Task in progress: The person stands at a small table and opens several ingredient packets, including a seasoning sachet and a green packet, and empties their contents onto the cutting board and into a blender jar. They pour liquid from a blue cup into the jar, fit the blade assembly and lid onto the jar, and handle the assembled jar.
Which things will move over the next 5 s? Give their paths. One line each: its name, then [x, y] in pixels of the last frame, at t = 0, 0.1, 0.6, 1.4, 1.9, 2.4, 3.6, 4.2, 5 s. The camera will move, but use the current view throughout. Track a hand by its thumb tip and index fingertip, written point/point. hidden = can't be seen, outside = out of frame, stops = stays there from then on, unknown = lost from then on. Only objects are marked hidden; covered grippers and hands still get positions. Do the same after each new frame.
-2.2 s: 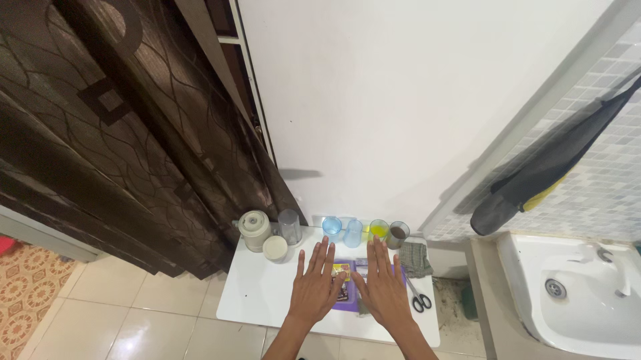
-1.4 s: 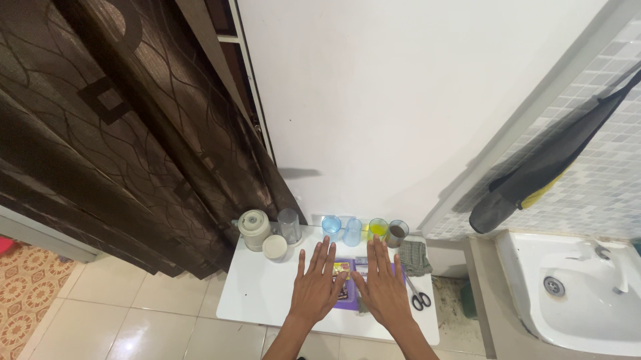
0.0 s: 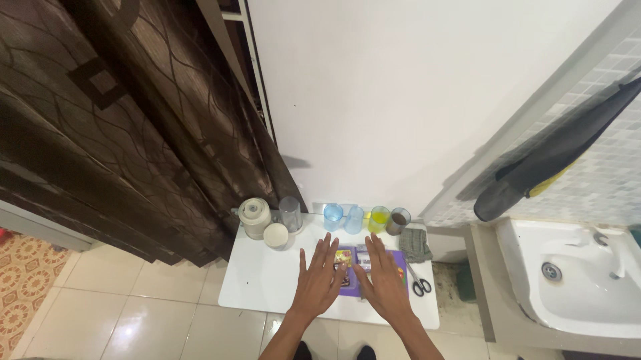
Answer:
left hand: [343, 267]/[334, 240] [339, 267]/[332, 242] [321, 286]/[317, 271] [311, 299]/[305, 289] [332, 290]/[324, 279] [341, 287]/[336, 274] [332, 279]/[321, 259] [321, 246]/[305, 233] [255, 219]/[227, 209]
right hand: [355, 268]/[369, 238] [355, 269]/[368, 241] [351, 283]/[362, 264] [346, 298]/[352, 285] [353, 291]/[357, 278] [369, 290]/[372, 278] [366, 286]/[375, 281] [343, 247]/[350, 239] [260, 228]/[266, 210]

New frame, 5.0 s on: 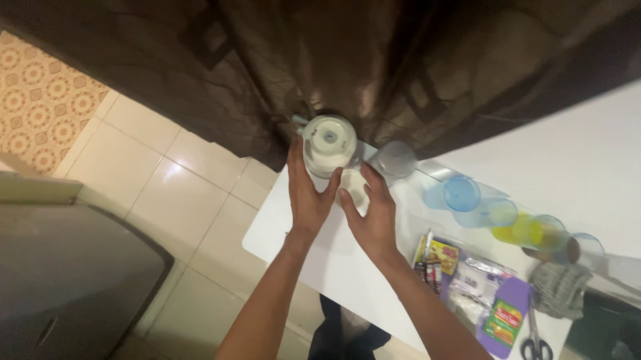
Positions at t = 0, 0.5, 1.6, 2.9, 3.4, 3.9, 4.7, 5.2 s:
cream hand-crank blender base: [330, 145] [321, 146] [260, 156] [336, 249] [359, 254] [355, 247] stops
short clear jar: [353, 193] [353, 193] [353, 193] [353, 193] [353, 193] [353, 193] [336, 185] [358, 229]
round cream jar lid: [353, 187] [353, 187] [353, 187] [353, 187] [353, 187] [353, 187] [337, 179] [386, 237]
left hand: [339, 170]/[299, 138] [329, 173]/[300, 120] [273, 180]/[230, 138] [340, 270]/[315, 226] [360, 277]/[342, 231] [323, 244]/[314, 205] [313, 184]/[317, 170] [370, 250]/[358, 219]
right hand: [343, 192]/[363, 164] [309, 165]/[339, 129] [246, 179]/[276, 125] [315, 271]/[365, 230] [335, 274]/[390, 239] [375, 231]/[385, 217] [335, 190]/[356, 176] [381, 224]/[392, 204]

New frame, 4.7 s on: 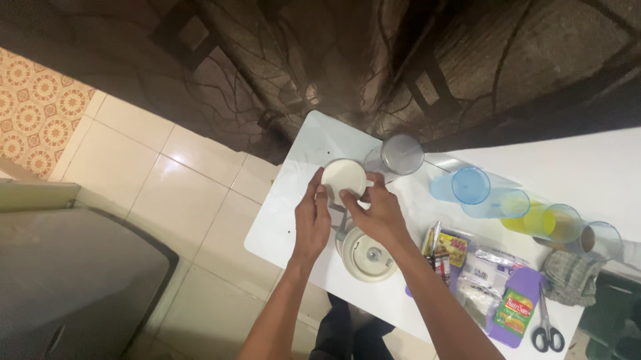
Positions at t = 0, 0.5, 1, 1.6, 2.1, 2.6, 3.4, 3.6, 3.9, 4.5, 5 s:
short clear jar: [343, 185] [369, 235] [403, 276] [408, 295] [402, 298] [385, 307] [381, 318] [379, 319] [386, 321] [383, 329] [390, 323]
round cream jar lid: [344, 180] [401, 243] [441, 281] [443, 301] [440, 309] [417, 316] [414, 326] [416, 334] [421, 331] [419, 345] [428, 342]
left hand: [319, 190]/[322, 172] [390, 267]/[376, 235] [436, 285]/[428, 263] [431, 290]/[431, 284] [418, 289]/[423, 289] [390, 296]/[394, 298] [385, 307]/[390, 308] [385, 303]/[392, 303] [393, 307]/[399, 309] [396, 307]/[404, 327] [402, 305]/[415, 321]
right hand: [342, 193]/[364, 175] [400, 235]/[408, 209] [439, 301]/[447, 253] [450, 338]/[461, 275] [448, 358]/[452, 281] outside/[431, 282] outside/[416, 304] outside/[416, 347] outside/[412, 332] outside outside/[424, 348]

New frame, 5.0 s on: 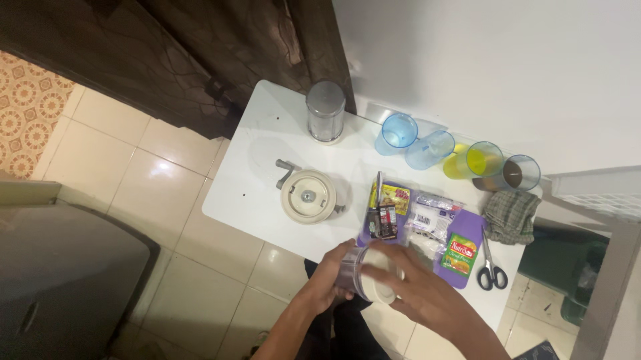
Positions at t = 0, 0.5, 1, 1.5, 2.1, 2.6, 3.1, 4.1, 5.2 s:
short clear jar: [351, 270] [357, 270] [382, 270] [445, 249] [492, 217] [487, 206] [469, 201] [464, 197] [464, 197]
round cream jar lid: [379, 275] [389, 272] [419, 279] [515, 259] [524, 234] [524, 223] [503, 219] [493, 211] [493, 211]
clear plastic tray of sachets: [387, 212] [387, 212] [387, 212] [387, 212] [387, 212] [387, 204] [378, 207] [371, 202] [371, 202]
white and silver packet: [431, 215] [431, 215] [431, 215] [431, 215] [431, 215] [429, 202] [418, 199] stops
left hand: [349, 241]/[363, 256] [360, 239]/[376, 259] [386, 239]/[393, 262] [436, 238]/[432, 232] [513, 242]/[489, 207] [496, 227]/[476, 188] [472, 223]/[460, 178] [358, 239]/[342, 221] [346, 230]/[337, 222]
right hand: [393, 304]/[360, 268] [389, 313]/[372, 285] [428, 302]/[403, 274] [484, 267]/[547, 255] [511, 236]/[535, 225] [500, 230]/[543, 213] [477, 230]/[524, 211] [453, 240]/[472, 235] [391, 245]/[390, 251]

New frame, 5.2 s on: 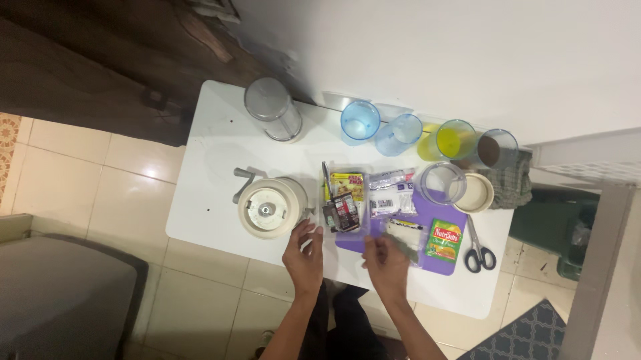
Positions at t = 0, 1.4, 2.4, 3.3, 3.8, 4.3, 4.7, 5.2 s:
tall clear blender jar: [272, 107] [236, 133] [335, 259] [334, 287] [335, 291] [333, 292] [324, 285] [326, 276]
cream blade assembly: [286, 129] [300, 130] [383, 215] [376, 257] [378, 259] [376, 264] [367, 260] [371, 249]
left hand: [318, 231]/[309, 223] [247, 152]/[202, 122] [338, 293]/[316, 232] [344, 321]/[323, 260] [346, 325]/[326, 265] [342, 330]/[328, 267] [331, 322]/[323, 264] [329, 308]/[321, 251]
right hand: [368, 240]/[368, 245] [317, 140]/[323, 119] [352, 250]/[369, 213] [374, 330]/[340, 255] [359, 336]/[356, 249] [370, 351]/[342, 267] [370, 336]/[339, 253] [357, 311]/[343, 231]

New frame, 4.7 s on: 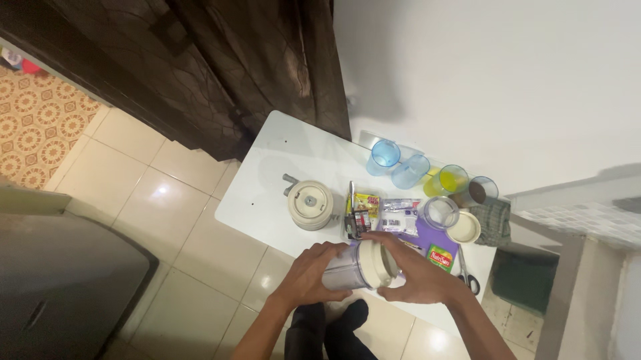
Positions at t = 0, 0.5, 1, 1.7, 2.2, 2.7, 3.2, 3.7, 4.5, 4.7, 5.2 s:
tall clear blender jar: [343, 269] [344, 262] [350, 265] [340, 293] [337, 255] [341, 237] [345, 250] [344, 246] [335, 246] [332, 244] [331, 250]
cream blade assembly: [376, 264] [377, 254] [386, 258] [401, 261] [400, 258] [403, 225] [384, 228] [386, 223] [368, 251] stops
left hand: [346, 294]/[346, 248] [345, 285]/[346, 239] [353, 294]/[356, 244] [341, 294]/[358, 273] [345, 282]/[341, 245] [355, 263]/[349, 227] [360, 269]/[348, 237] [356, 260]/[343, 224] [340, 256]/[333, 223] [336, 254]/[330, 220] [337, 259]/[327, 226]
right hand: [380, 296]/[364, 235] [371, 280]/[366, 223] [376, 273]/[379, 223] [403, 294]/[382, 245] [391, 282]/[412, 237] [384, 238]/[415, 213] [369, 237]/[395, 218] [370, 235]/[398, 213] [352, 264]/[382, 240] stops

